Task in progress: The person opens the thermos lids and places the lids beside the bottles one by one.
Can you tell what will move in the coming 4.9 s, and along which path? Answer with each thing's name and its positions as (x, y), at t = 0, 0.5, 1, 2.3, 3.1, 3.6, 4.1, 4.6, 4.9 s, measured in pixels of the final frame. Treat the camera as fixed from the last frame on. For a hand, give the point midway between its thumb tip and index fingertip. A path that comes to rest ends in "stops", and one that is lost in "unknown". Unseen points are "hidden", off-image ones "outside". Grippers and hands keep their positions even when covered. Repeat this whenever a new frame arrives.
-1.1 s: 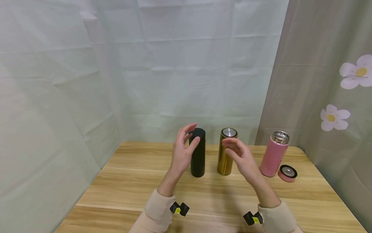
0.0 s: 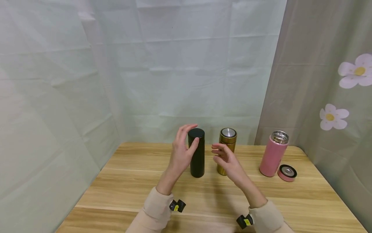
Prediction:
black thermos bottle: (197, 153) (197, 153) (197, 153) (197, 152) (200, 155) (206, 153) (209, 153) (213, 155) (215, 156)
left hand: (192, 132) (191, 132) (191, 134) (194, 135) (194, 131) (198, 127) (201, 129) (207, 133) (212, 136)
right hand: (207, 151) (204, 151) (199, 150) (188, 150) (190, 153) (197, 153) (201, 153) (206, 156) (207, 158)

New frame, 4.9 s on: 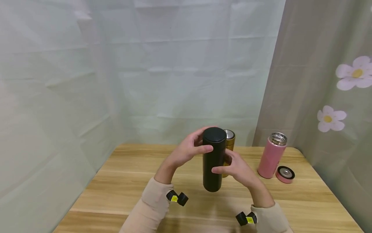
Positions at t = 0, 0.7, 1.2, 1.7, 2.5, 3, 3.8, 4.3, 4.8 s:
left hand: (210, 138) (217, 135) (216, 135) (214, 134) (218, 138) (218, 137) (219, 139) (220, 138) (219, 136)

